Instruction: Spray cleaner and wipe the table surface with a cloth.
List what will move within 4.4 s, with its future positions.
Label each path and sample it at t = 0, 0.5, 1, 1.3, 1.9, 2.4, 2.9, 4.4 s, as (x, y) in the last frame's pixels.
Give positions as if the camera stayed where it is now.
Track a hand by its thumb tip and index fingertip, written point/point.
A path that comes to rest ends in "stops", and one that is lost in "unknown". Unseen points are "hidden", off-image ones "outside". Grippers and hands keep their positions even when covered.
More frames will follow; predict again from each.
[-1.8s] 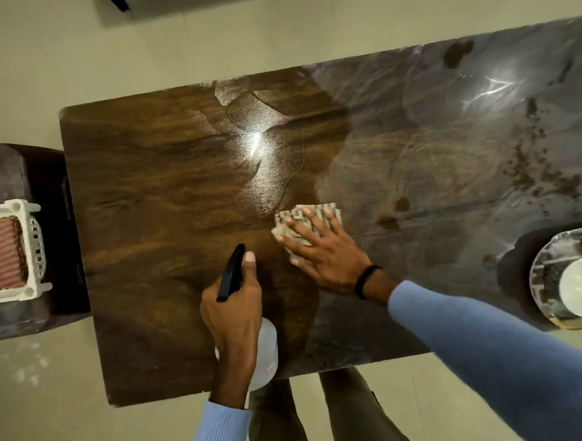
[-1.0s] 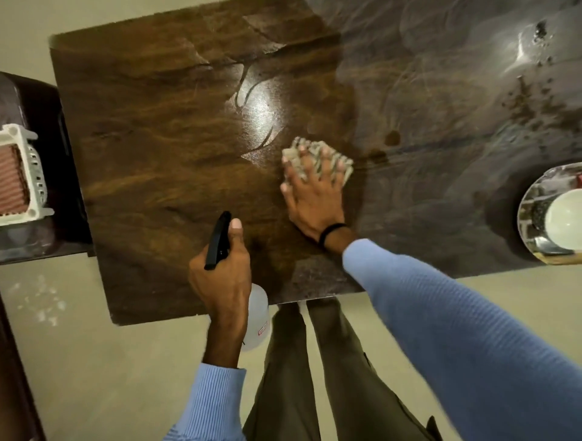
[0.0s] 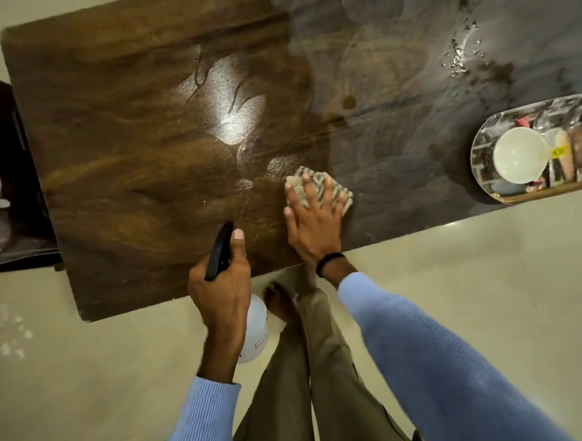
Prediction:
white spray bottle with black trigger: (234, 305) (264, 281) (279, 241) (287, 200) (291, 134) (290, 96) (266, 69) (357, 82)
striped cleaning cloth: (319, 193) (351, 185) (349, 150) (372, 155) (349, 57) (329, 6) outside outside
left hand: (237, 230)/(246, 252) (281, 207)/(281, 225) (289, 174)/(289, 198) (295, 131)/(297, 163) (287, 71)/(292, 102) (285, 32)/(292, 77) (268, 17)/(272, 50) (359, 22)/(358, 63)
right hand: (290, 209)/(291, 183) (320, 199)/(326, 175) (322, 165)/(327, 140) (352, 173)/(348, 149) (321, 75)/(325, 51) (296, 21)/outside (258, 0)/outside outside

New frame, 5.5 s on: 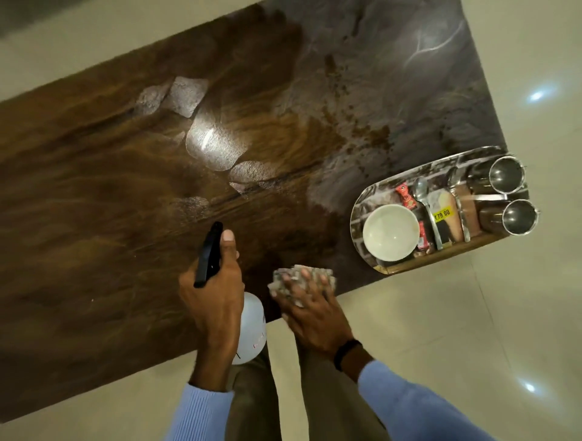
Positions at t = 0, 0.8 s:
white spray bottle with black trigger: (231, 305) (239, 229)
striped cleaning cloth: (303, 284) (312, 133)
left hand: (226, 235)/(236, 249) (248, 160)/(255, 183)
right hand: (287, 312)/(277, 285) (285, 153)/(285, 127)

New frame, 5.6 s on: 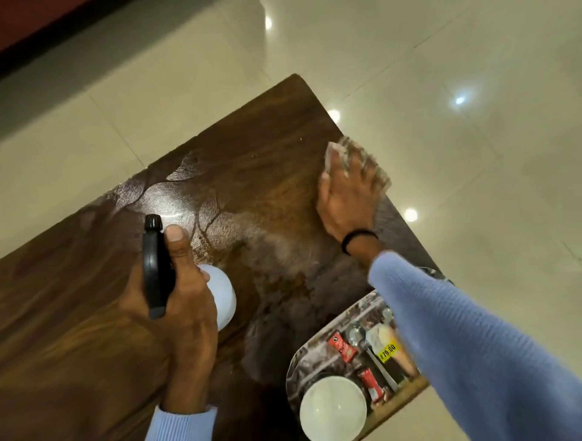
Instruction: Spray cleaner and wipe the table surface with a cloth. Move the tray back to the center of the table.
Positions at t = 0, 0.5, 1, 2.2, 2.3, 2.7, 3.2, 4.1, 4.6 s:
patterned serving tray with bowl, cups, spoons and sweets: (375, 350) (375, 350) (375, 350) (375, 350) (375, 350) (376, 355) (375, 349) (278, 373) (127, 432)

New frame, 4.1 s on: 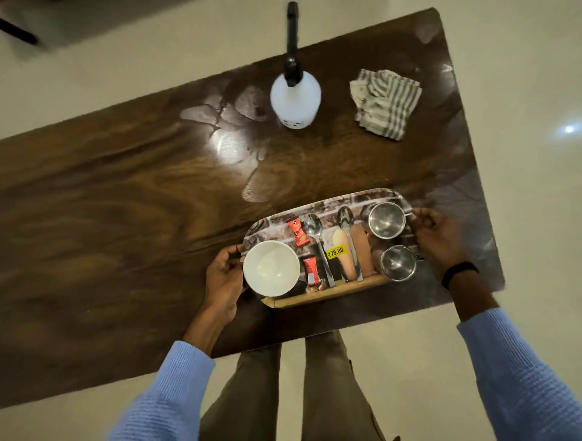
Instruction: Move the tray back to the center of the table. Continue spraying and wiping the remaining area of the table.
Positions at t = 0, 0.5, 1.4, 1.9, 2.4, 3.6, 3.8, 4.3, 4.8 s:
white spray bottle with black trigger: (295, 89) (295, 89) (295, 89) (295, 89) (295, 89) (318, 135) (332, 209) (325, 252) (330, 262)
striped cleaning cloth: (386, 103) (386, 103) (386, 103) (386, 103) (386, 103) (424, 118) (457, 147) (448, 186) (476, 211)
patterned serving tray with bowl, cups, spoons and sweets: (328, 248) (216, 238) (165, 230) stops
left hand: (245, 258)/(247, 248) (135, 259)/(133, 243) (93, 244)/(88, 230) (93, 244)/(94, 233) (68, 221)/(67, 210) (354, 92)/(344, 96) (388, 161)/(361, 182) (368, 201)/(349, 223) (372, 212)/(356, 236)
right hand: (407, 217)/(406, 218) (293, 199)/(292, 200) (239, 192)/(238, 194) (241, 191)/(245, 191) (271, 178)/(272, 178) (399, 137)/(415, 103) (431, 164)/(452, 133) (415, 199)/(435, 172) (448, 214)/(467, 192)

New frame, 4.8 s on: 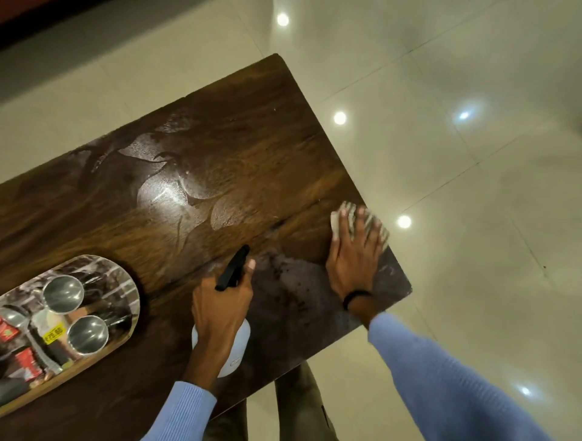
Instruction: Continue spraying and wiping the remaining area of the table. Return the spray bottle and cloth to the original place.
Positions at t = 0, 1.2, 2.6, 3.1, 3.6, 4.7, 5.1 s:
white spray bottle with black trigger: (224, 323) (202, 434) outside outside outside hidden hidden
striped cleaning cloth: (359, 226) (305, 299) (237, 255) (221, 326) (261, 364) outside hidden
left hand: (251, 259)/(244, 287) (231, 375)/(229, 390) (157, 396)/(159, 409) (136, 430)/outside outside unknown
right hand: (338, 234)/(349, 210) (282, 315)/(285, 287) (224, 279)/(216, 254) (209, 358)/(199, 330) (228, 393)/(247, 358) unknown

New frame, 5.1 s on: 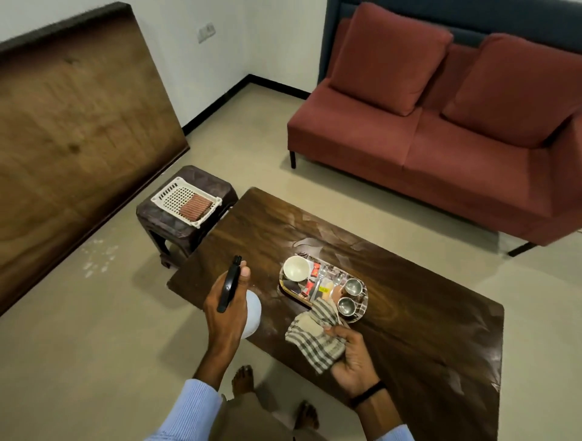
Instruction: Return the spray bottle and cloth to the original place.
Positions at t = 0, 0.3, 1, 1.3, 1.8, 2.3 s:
white spray bottle with black trigger: (238, 306) (186, 271) (137, 196) (141, 173) (160, 173) (167, 180)
striped cleaning cloth: (317, 335) (266, 294) (201, 212) (187, 191) (188, 193) (191, 202)
left hand: (246, 273)/(246, 272) (188, 237)/(188, 238) (141, 172)/(134, 177) (145, 151)/(141, 161) (165, 161)/(159, 165) (173, 175)/(165, 172)
right hand: (322, 336)/(315, 316) (273, 295)/(268, 282) (204, 209)/(200, 204) (190, 191)/(182, 184) (185, 190)/(190, 191) (194, 197)/(202, 197)

